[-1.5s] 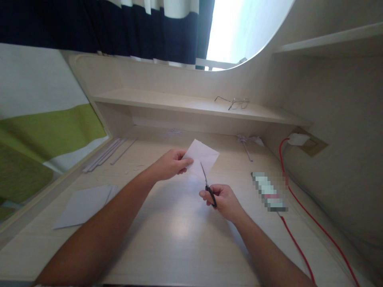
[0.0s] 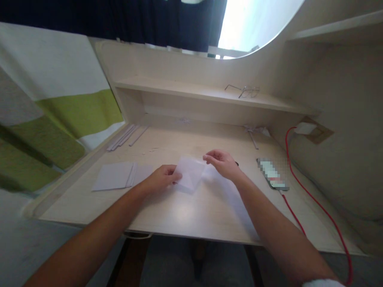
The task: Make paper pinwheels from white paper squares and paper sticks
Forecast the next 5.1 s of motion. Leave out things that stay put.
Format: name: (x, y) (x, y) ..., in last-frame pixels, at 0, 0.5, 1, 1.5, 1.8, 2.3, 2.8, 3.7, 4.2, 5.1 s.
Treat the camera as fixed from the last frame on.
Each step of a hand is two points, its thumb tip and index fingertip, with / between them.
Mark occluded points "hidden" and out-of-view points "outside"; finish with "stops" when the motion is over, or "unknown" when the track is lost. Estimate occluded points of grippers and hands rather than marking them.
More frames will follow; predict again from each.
white paper square with diagonal cuts: (189, 173) (165, 179) (143, 184) (148, 181) (147, 180) (149, 181) (149, 183) (149, 181) (149, 182) (153, 180)
left hand: (182, 177)/(180, 181) (158, 182)/(159, 187) (139, 188)/(141, 191) (143, 185)/(138, 195) (143, 184)/(141, 193) (144, 185)/(142, 195) (142, 186)/(144, 193) (143, 186)/(142, 194) (142, 186)/(142, 193) (146, 184)/(146, 191)
right hand: (204, 156)/(205, 159) (157, 150)/(156, 150) (124, 155)/(121, 155) (157, 147)/(155, 147) (153, 150)/(155, 149) (153, 149)/(150, 150) (129, 155)/(122, 155) (150, 151)/(148, 149) (153, 148)/(148, 144) (176, 156)/(173, 156)

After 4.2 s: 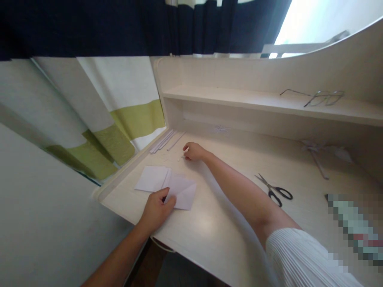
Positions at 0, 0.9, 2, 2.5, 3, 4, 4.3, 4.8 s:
white paper square with diagonal cuts: (181, 195) (186, 194) (251, 196) (266, 156) (268, 146) (270, 145) (268, 146) (274, 142)
thin toothpick-like pin: hidden (208, 173) hidden (257, 208) stops
left hand: (175, 198)/(174, 204) (179, 197)/(178, 203) (251, 198)/(246, 184) (270, 160)/(264, 157) (274, 149)/(273, 147) (281, 148)/(276, 143) (282, 148)/(275, 142) (278, 143)/(269, 145)
right hand: (187, 155)/(183, 151) (211, 170)/(207, 169) (263, 204)/(261, 206) (292, 162)/(301, 142) (287, 173)/(281, 165) (292, 166)/(292, 161) (291, 164)/(295, 161) (281, 163)/(297, 163)

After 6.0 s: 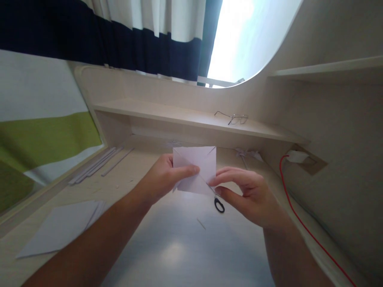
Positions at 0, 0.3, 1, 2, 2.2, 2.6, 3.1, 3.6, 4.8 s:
white paper square with diagonal cuts: (195, 169) (195, 170) (199, 166) (202, 163) (198, 162) (196, 163) (197, 165) (197, 165) (201, 170)
left hand: (201, 169)/(200, 169) (201, 171)/(200, 172) (203, 167)/(202, 165) (202, 165)/(202, 160) (204, 166)/(205, 164) (201, 165)/(202, 165) (201, 167)/(202, 166) (202, 167)/(202, 168) (204, 171)/(201, 172)
right hand: (218, 190)/(210, 186) (214, 192)/(210, 188) (214, 181)/(214, 178) (217, 169)/(227, 167) (214, 172)/(219, 171) (215, 187)/(212, 182) (213, 186)/(210, 183) (212, 180)/(211, 176) (221, 171)/(227, 166)

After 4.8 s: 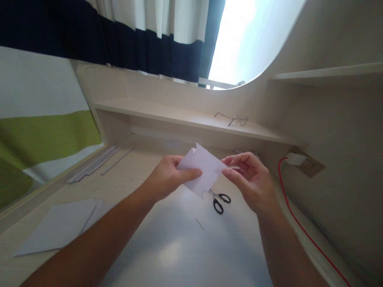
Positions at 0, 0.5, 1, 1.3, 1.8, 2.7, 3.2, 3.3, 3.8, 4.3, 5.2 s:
white paper square with diagonal cuts: (200, 170) (201, 164) (194, 167) (195, 169) (196, 167) (197, 166) (187, 181) (180, 188) (168, 195) (178, 194) (169, 193)
black-handled scissors: (216, 197) (216, 197) (216, 197) (216, 197) (216, 197) (216, 197) (216, 197) (216, 197) (215, 197) (219, 203) (206, 229)
left hand: (204, 171)/(201, 171) (205, 165)/(205, 166) (200, 166)/(200, 164) (201, 169)/(200, 168) (203, 167)/(199, 168) (201, 171)/(197, 173) (189, 184)/(186, 181) (183, 192)/(180, 191) (172, 199)/(170, 198) (181, 200)/(180, 197) (174, 194)/(175, 193)
right hand: (220, 170)/(227, 166) (214, 169)/(227, 166) (219, 186)/(214, 177) (213, 187)/(209, 185) (213, 181)/(211, 178) (213, 177)/(214, 172) (207, 220)/(207, 218) (207, 224)/(206, 223) (220, 200)/(222, 199) (221, 207)/(225, 214) (201, 248)/(213, 246)

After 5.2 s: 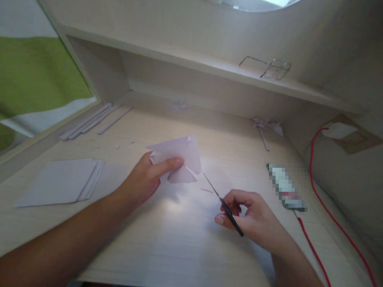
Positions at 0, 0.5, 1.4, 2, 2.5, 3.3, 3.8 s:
white paper square with diagonal cuts: (178, 159) (180, 162) (183, 163) (195, 198) (198, 174) (179, 158) (172, 156)
black-handled scissors: (223, 203) (220, 203) (233, 196) (228, 178) (245, 177) (221, 178) (212, 194)
left hand: (185, 161)/(185, 159) (186, 164)/(185, 166) (188, 168)/(183, 171) (198, 200)/(196, 201) (196, 177)/(195, 167) (184, 161)/(183, 163) (179, 158)/(178, 157)
right hand: (214, 219)/(226, 217) (212, 219)/(227, 219) (221, 204)/(235, 206) (213, 191)/(223, 186) (220, 178)/(231, 178) (210, 189)/(216, 189) (205, 207)/(214, 207)

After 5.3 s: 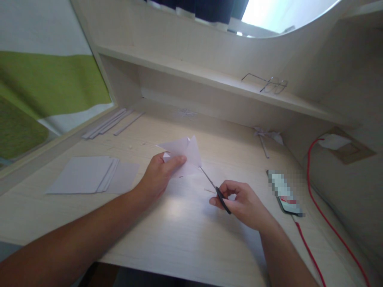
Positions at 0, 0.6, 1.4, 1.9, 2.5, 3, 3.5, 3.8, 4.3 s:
white paper square with diagonal cuts: (183, 156) (183, 156) (200, 193) (198, 177) (185, 159) stops
black-handled scissors: (217, 189) (217, 189) (231, 177) (232, 178) (220, 185) (218, 193) (218, 192) (218, 192) (218, 195)
left hand: (189, 158)/(188, 158) (189, 158)/(187, 157) (200, 194)/(196, 199) (202, 174)/(201, 174) (190, 160)/(189, 157) (190, 161)/(188, 159) stops
right hand: (210, 201)/(221, 203) (210, 201)/(222, 204) (217, 188)/(223, 184) (215, 182)/(223, 182) (212, 197)/(215, 198) (211, 206)/(217, 207) (213, 206)/(222, 211) stops

